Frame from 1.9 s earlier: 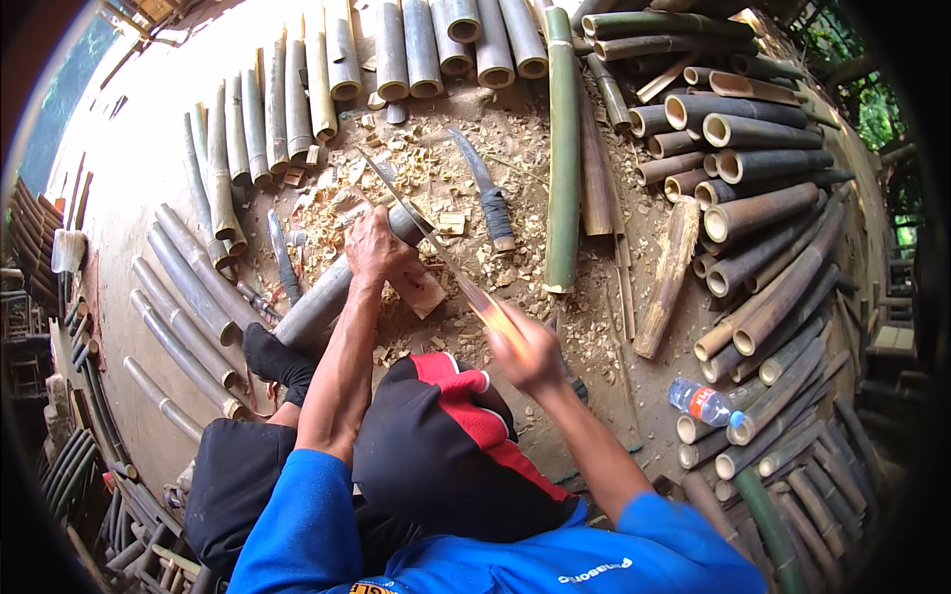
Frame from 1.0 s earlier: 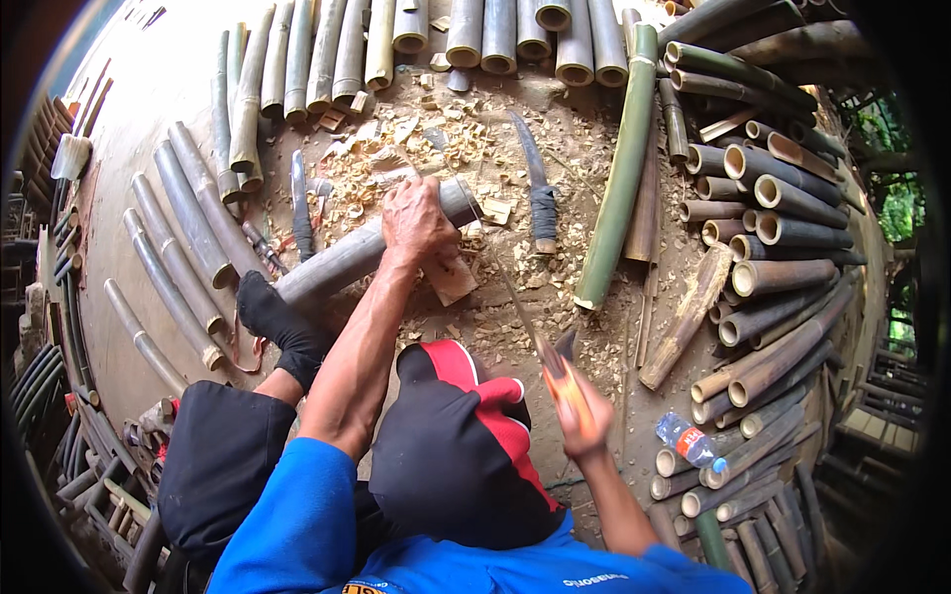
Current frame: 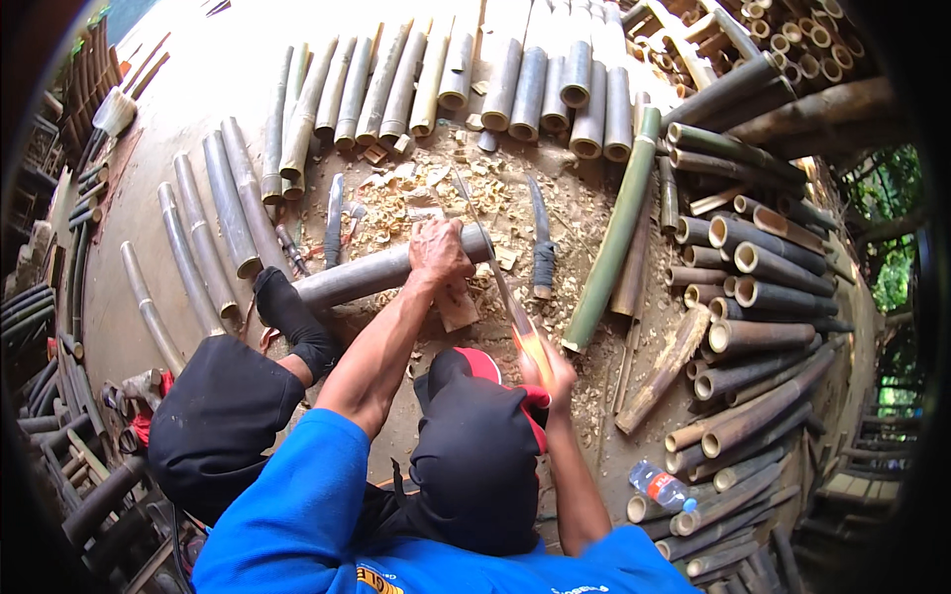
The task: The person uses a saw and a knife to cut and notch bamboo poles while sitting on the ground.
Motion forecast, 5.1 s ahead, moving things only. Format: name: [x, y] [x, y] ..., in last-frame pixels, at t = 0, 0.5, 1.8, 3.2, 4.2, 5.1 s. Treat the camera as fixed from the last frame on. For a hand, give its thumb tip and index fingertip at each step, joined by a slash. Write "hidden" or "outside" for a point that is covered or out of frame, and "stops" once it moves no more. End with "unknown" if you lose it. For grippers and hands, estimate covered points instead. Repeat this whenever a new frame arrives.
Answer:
hand saw with orange handle: [505, 294] [504, 297] [554, 437] [499, 257] [526, 213] [543, 242]
grey bamboo tube with trimmed end: [383, 269] [378, 268] [367, 273] [363, 267] [351, 278] [288, 234]
left hand: [462, 264]/[457, 241] [451, 259]/[445, 231] [458, 270]/[448, 235] [465, 268]/[453, 241] [421, 362]/[413, 352] [374, 337]/[375, 331]
right hand: [525, 357]/[531, 334] [514, 342]/[519, 319] [553, 462]/[563, 428] [510, 295]/[513, 278] [563, 323]/[567, 281] [375, 265]/[365, 218]

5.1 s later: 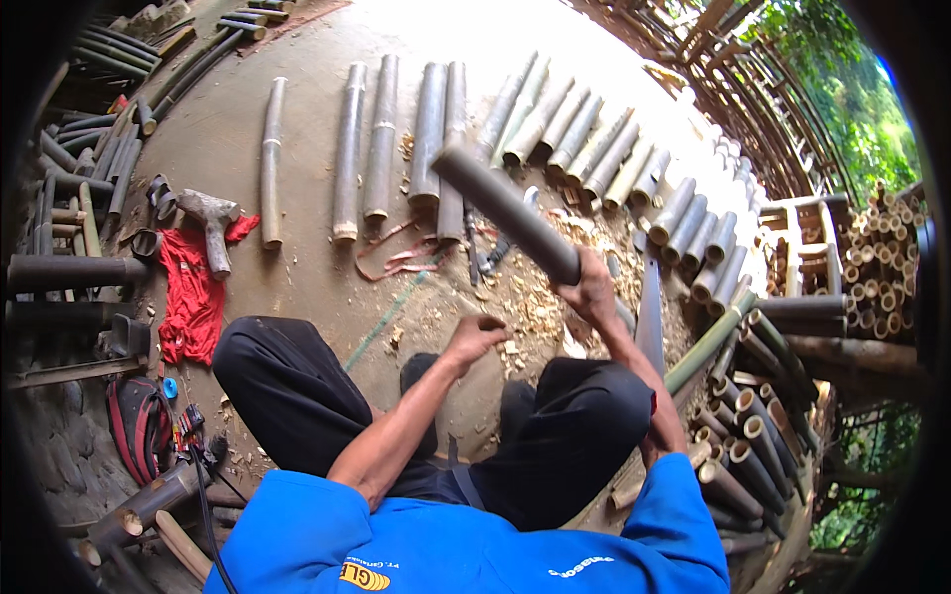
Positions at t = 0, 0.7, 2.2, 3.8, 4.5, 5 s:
grey bamboo tube with trimmed end: [508, 212] [608, 225] [393, 188] [517, 223] stops
notched wooden support block: [567, 335] [567, 335] [582, 302] [581, 289] stops
left hand: [511, 333]/[508, 328] [524, 290]/[503, 207] [379, 256]/[367, 227] [481, 314]/[501, 291] [430, 483]/[442, 458] [442, 531]/[447, 516]
right hand: [555, 284]/[572, 248] [516, 274]/[537, 241] [545, 357]/[564, 340] [448, 573]/[450, 575] [519, 583]/[524, 580] [517, 569]/[525, 568]

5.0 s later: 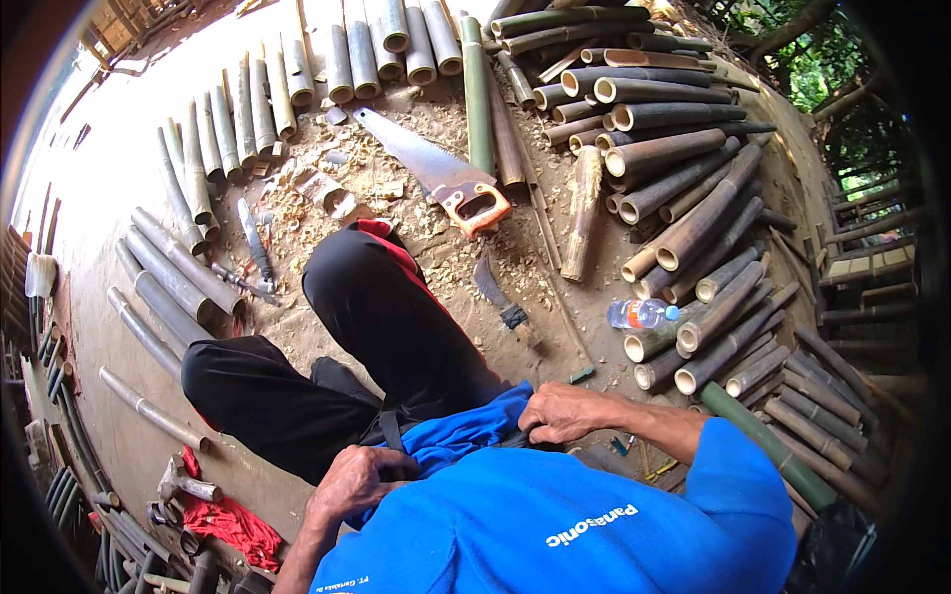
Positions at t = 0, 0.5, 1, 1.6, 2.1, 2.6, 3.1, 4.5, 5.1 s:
slim grey-brown bamboo tube: [721, 307] [721, 307] [721, 307] [721, 307] [721, 307] [721, 307] [721, 302] [751, 333] [741, 321]
thick brown bamboo tube: [666, 148] [666, 148] [666, 148] [666, 148] [666, 148] [666, 148] [666, 148] [666, 148] [687, 161]
left hand: [414, 487]/[413, 470] [389, 489]/[392, 470] [275, 249]/[282, 232] [172, 273]/[173, 265] [179, 276]/[183, 273] [187, 264]/[192, 260] [174, 276]/[178, 275] [553, 342]/[567, 311] [563, 369]/[583, 324]
right hand: [533, 437]/[541, 426] [530, 438]/[535, 427] [356, 278]/[347, 257] [398, 278]/[370, 270] [381, 282]/[363, 289] [446, 277]/[442, 278] [681, 308]/[700, 323] [725, 295]/[732, 300] [637, 159]/[659, 188]

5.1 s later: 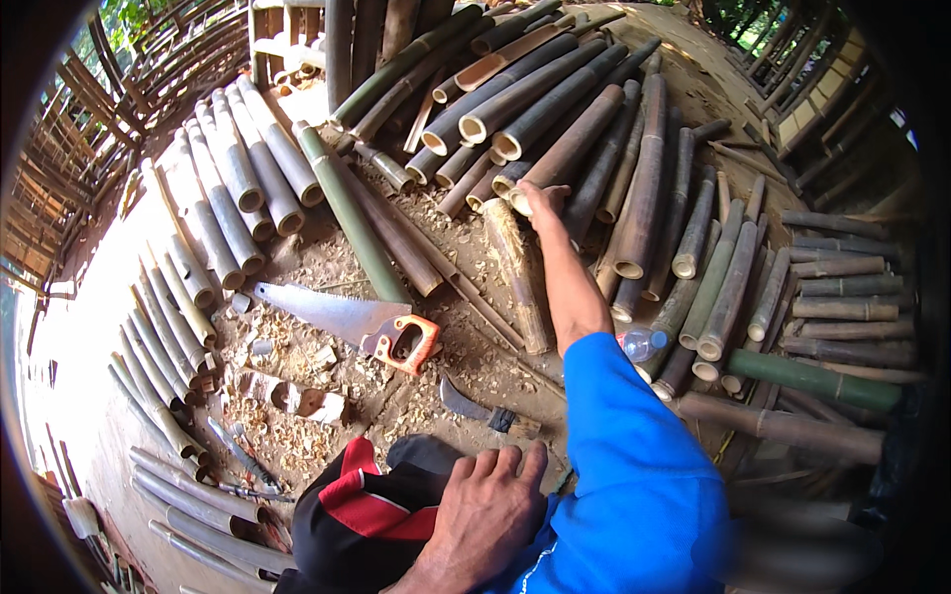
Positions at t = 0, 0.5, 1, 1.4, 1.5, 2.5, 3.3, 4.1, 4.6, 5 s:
thick brown bamboo tube: [571, 146] [593, 141] [555, 152] [543, 151] stops
long dark bamboo tube: [655, 253] [655, 253] [655, 253] [655, 253] [655, 253] [625, 235] [665, 213] [330, 368] [270, 397] [172, 426]
left hand: [540, 502]/[538, 451] [511, 488]/[506, 434] [503, 482]/[496, 426] [486, 480]/[476, 424] [492, 482]/[485, 427] [468, 480]/[455, 430] [527, 447]/[520, 394] [326, 326]/[337, 306] [267, 329]/[273, 330] [111, 405]/[132, 352]
right hand: [520, 177]/[558, 188] [585, 164]/[576, 170] [532, 177]/[564, 178] [625, 225]/[630, 243] [602, 239]/[620, 247] [599, 281]/[615, 291] [652, 220]/[631, 230] [535, 438]/[488, 398] [510, 394]/[476, 355] [527, 388]/[493, 295]

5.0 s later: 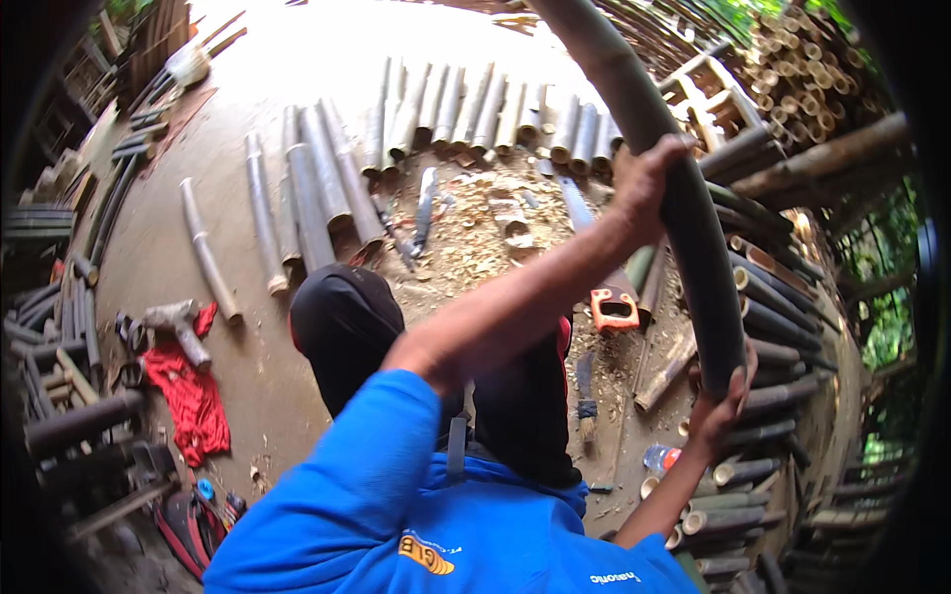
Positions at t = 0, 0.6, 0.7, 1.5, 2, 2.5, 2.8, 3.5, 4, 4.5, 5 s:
long dark bamboo tube: [679, 186] [498, 187] [449, 193] [452, 202] [604, 177] [655, 185] [650, 191] stops
grey-green bamboo tube with node: [751, 463] [751, 463] [751, 463] [751, 463] [751, 463] [751, 463] [751, 463] [751, 463] [746, 473] [741, 475] [775, 470]
left hand: [687, 143]/[681, 147] [444, 113]/[455, 121] [418, 144]/[423, 146] [410, 162]/[416, 168] [511, 216]/[512, 208] [535, 201]/[538, 210] [616, 205]/[657, 173] [540, 254]/[524, 261] [430, 268]/[431, 261] [394, 253]/[390, 250] [465, 223]/[468, 217]
right hand: [741, 370]/[745, 338] [574, 257]/[556, 242] [523, 274]/[513, 254] [496, 316]/[504, 274] [591, 268]/[591, 253] [625, 235]/[659, 227] [633, 275]/[656, 268] [678, 392]/[691, 375] [729, 480]/[720, 490] [713, 470]/[714, 488] [766, 482]/[759, 476]

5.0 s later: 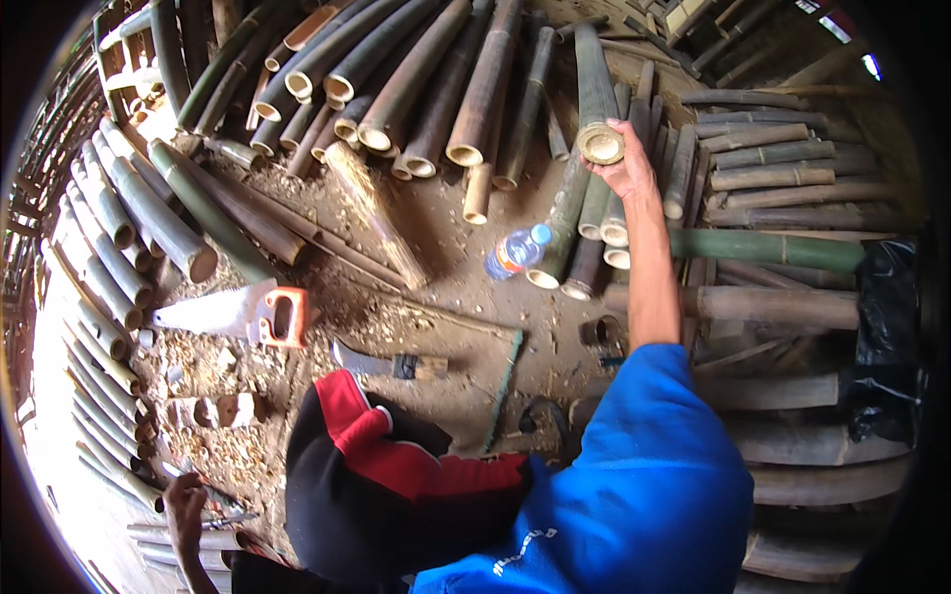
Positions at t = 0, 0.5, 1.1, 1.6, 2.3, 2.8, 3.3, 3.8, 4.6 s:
notched wooden support block: [212, 411] [212, 411] [212, 411] [212, 411] [228, 391] [215, 408] stops
grey-green bamboo tube with node: [596, 97] [214, 207] [206, 495] [214, 512] [236, 477] [228, 452] [228, 433] [224, 449] [231, 519]
thin brown bamboo stick: [345, 251] [345, 251] hidden hidden hidden hidden [363, 238] [238, 171] [208, 508]
left hand: [202, 498]/[196, 485] [181, 440]/[173, 400] [201, 485]/[200, 475] [198, 507]/[204, 496] [273, 492]/[240, 485] [268, 489]/[243, 485] [260, 496]/[229, 488] [261, 494]/[231, 489] [225, 477]/[192, 471]
right hand: [609, 122]/[593, 126] [280, 377]/[256, 293] [263, 399]/[270, 408] [268, 439]/[276, 445] [277, 397]/[257, 358] [236, 438]/[219, 443] [343, 232]/[346, 198] [339, 186]/[350, 163] [198, 370]/[183, 369]

